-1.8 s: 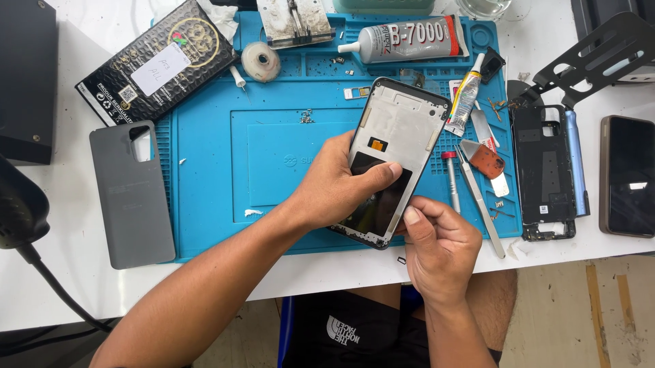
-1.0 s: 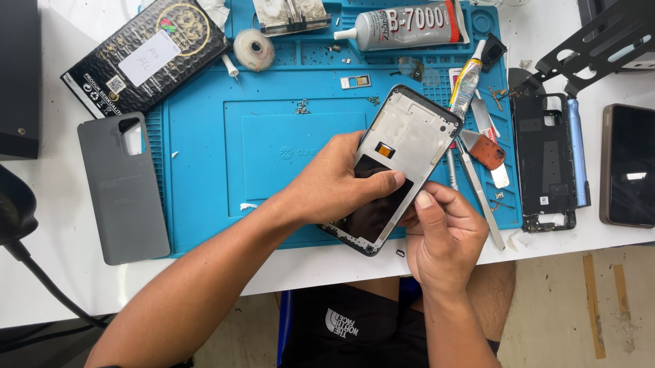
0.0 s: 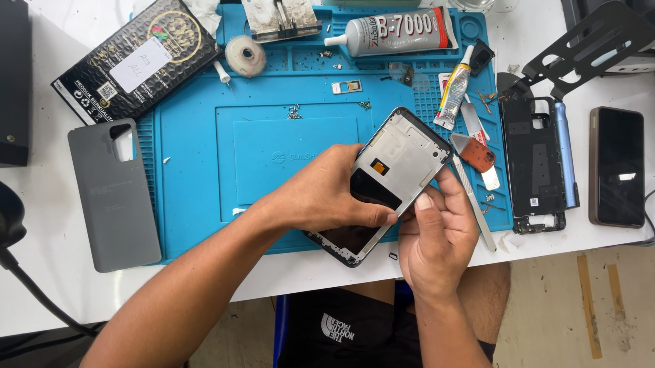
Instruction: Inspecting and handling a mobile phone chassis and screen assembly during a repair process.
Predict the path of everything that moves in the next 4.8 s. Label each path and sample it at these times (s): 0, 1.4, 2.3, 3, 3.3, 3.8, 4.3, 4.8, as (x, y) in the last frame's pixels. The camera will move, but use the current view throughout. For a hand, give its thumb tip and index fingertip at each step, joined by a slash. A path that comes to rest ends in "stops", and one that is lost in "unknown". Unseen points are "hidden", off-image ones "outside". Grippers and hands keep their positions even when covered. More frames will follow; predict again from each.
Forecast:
blue-edged phone chassis with silver plate: (380, 187) (376, 196) (375, 204) (373, 206) (371, 208) (369, 208) (384, 194) (384, 197)
left hand: (398, 219)/(384, 187) (392, 231)/(379, 191) (390, 237)/(373, 200) (390, 239)/(372, 202) (386, 241)/(372, 203) (388, 245)/(373, 208) (418, 207)/(394, 193) (415, 211)/(393, 194)
right hand: (422, 194)/(432, 158) (427, 199)/(455, 155) (438, 201)/(454, 170) (440, 194)/(453, 172) (440, 195)/(443, 165) (447, 191)/(444, 170) (419, 210)/(421, 154) (427, 200)/(424, 156)

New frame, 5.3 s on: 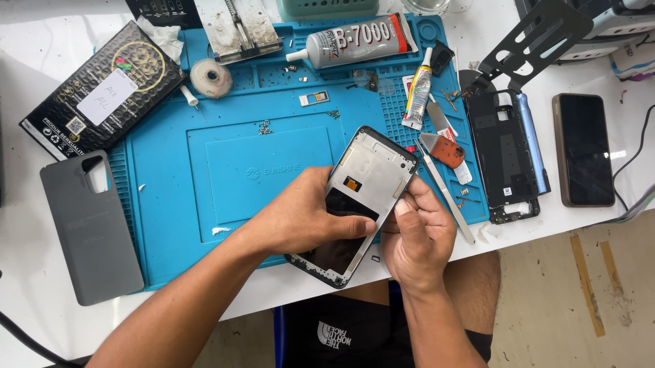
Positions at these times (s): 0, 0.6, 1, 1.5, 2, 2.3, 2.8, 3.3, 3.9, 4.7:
blue-edged phone chassis with silver plate: (352, 206) (355, 211) (358, 210) (305, 174) (314, 178) (321, 181) (335, 185) (336, 186) (337, 188) (355, 182)
left hand: (377, 224)/(365, 206) (376, 228)/(364, 214) (383, 214)/(360, 210) (307, 146)/(319, 188) (317, 151)/(338, 194) (320, 149)/(339, 198) (336, 149)/(343, 194) (338, 149)/(346, 196) (341, 150)/(349, 198) (369, 175)/(353, 178)
right hand: (398, 200)/(396, 164) (401, 203)/(399, 176) (415, 202)/(401, 173) (387, 209)/(381, 181) (382, 210)/(378, 186) (381, 211)/(378, 188) (375, 213)/(374, 192) (375, 212)/(373, 193) (374, 214)/(373, 194) (403, 211)/(383, 189)

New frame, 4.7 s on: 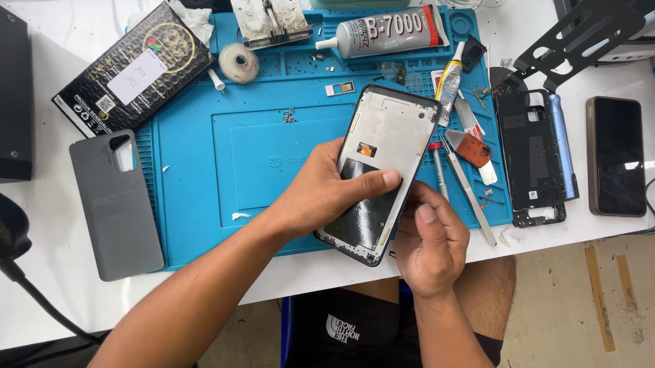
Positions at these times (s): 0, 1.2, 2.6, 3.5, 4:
blue-edged phone chassis with silver plate: (380, 174) (372, 181) (370, 199) (365, 204) (363, 206)
left hand: (396, 167)/(378, 170) (395, 190)/(378, 178) (394, 214)/(377, 199) (398, 219)/(380, 200) (395, 225)/(377, 205)
right hand: (426, 207)/(407, 183) (394, 215)/(406, 172) (398, 222)/(409, 174) (407, 216)/(436, 158) (417, 212)/(439, 164)

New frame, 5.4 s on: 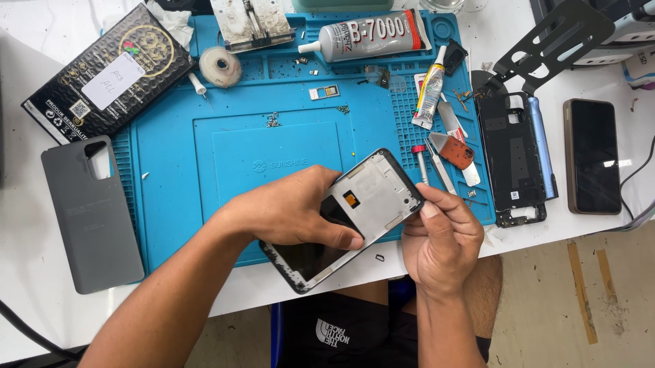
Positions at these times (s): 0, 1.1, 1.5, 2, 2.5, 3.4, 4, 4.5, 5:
blue-edged phone chassis with silver plate: (342, 221) (350, 214) (383, 133) (340, 130) (332, 131) (329, 132) (330, 137) (348, 146) (352, 151)
left hand: (367, 242)/(349, 218) (297, 135)/(352, 178) (292, 128)/(367, 125) (342, 130)/(344, 117) (344, 127)/(338, 121) (342, 129)/(330, 114) (347, 131)/(332, 120) (362, 153)/(353, 119) (365, 159)/(355, 125)
right hand: (429, 209)/(426, 188) (429, 204)/(418, 160) (414, 206)/(442, 150) (344, 226)/(377, 176) (351, 225)/(378, 180) (364, 214)/(378, 172) (378, 217)/(379, 179) (362, 224)/(374, 188) (364, 218)/(366, 196)

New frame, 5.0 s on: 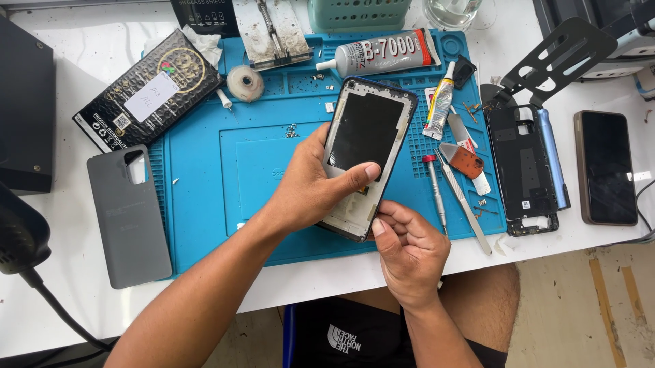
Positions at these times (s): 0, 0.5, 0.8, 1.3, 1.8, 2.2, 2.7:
blue-edged phone chassis with silver plate: (363, 158) (365, 160) (367, 165) (372, 175) (372, 176) (375, 181) (375, 186)
left hand: (375, 166)/(367, 135) (378, 172)/(370, 137) (379, 175)/(371, 142) (385, 188)/(375, 161) (386, 190)/(379, 157) (387, 193)/(380, 156) (388, 200)/(384, 159)
right hand: (375, 223)/(377, 203) (375, 220)/(390, 190) (379, 219)/(391, 193) (389, 217)/(388, 204) (392, 215)/(386, 208) (394, 220)/(407, 176) (399, 216)/(417, 177)

